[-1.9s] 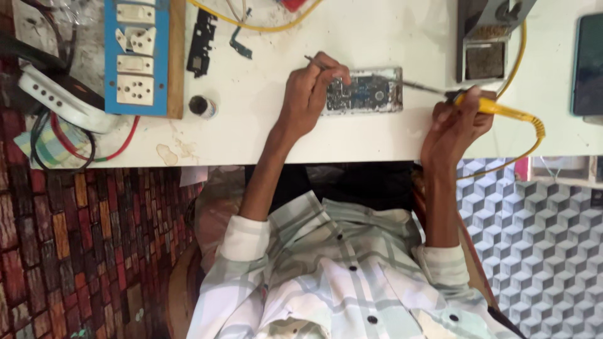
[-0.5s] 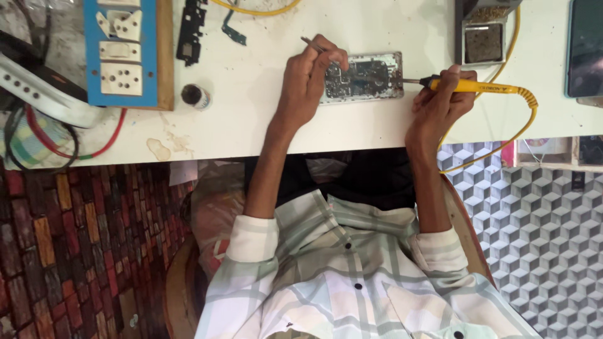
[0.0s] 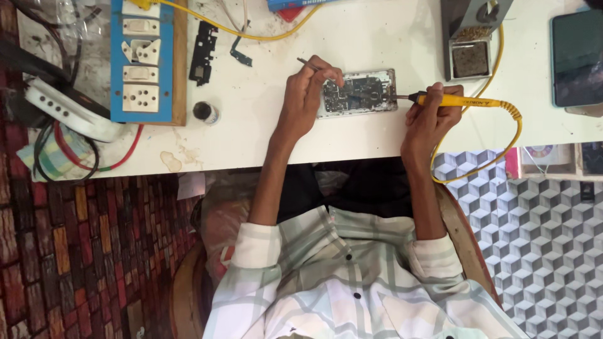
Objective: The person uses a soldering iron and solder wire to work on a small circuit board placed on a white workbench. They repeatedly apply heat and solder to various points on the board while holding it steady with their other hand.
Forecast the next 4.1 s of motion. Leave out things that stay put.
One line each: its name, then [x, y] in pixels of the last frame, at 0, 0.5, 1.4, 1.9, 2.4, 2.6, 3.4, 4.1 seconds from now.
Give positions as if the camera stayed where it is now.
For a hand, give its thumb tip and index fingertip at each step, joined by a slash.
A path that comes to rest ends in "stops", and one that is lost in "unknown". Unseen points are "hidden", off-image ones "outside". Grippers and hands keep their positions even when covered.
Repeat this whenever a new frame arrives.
yellow soldering iron: [449, 100] [447, 101] [452, 101] [449, 110] [440, 109] [441, 109] [440, 107] [437, 105]

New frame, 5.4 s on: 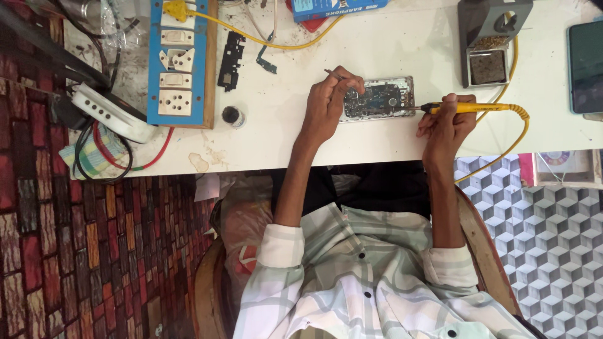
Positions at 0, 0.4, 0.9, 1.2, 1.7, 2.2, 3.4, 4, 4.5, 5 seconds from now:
right hand: [454, 94]/[446, 103] [452, 94]/[446, 104] [454, 93]/[446, 103] [454, 94]/[447, 104] [453, 94]/[447, 107] [453, 94]/[446, 104] [454, 92]/[445, 103] [453, 93]/[443, 103] [467, 97]/[456, 104] [463, 99]/[456, 107]

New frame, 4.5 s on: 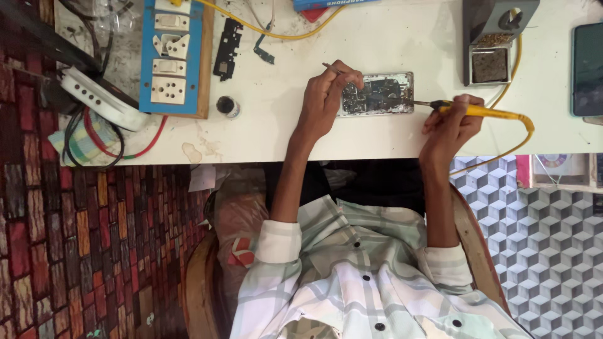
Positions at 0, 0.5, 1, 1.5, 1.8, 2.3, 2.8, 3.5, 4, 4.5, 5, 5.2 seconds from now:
yellow soldering iron: [471, 110] [467, 112] [464, 114] [465, 115] [460, 114] [468, 116] [466, 116] [466, 112] [466, 114] [474, 111] [467, 112] [458, 115]
right hand: [466, 97]/[455, 104] [463, 99]/[455, 107] [457, 100]/[451, 108] [459, 102]/[453, 109] [455, 102]/[449, 108] [462, 103]/[456, 108] [461, 102]/[455, 108] [459, 100]/[452, 106] [458, 102]/[453, 108] [468, 99]/[458, 102] [458, 96]/[447, 110] [452, 97]/[441, 109]

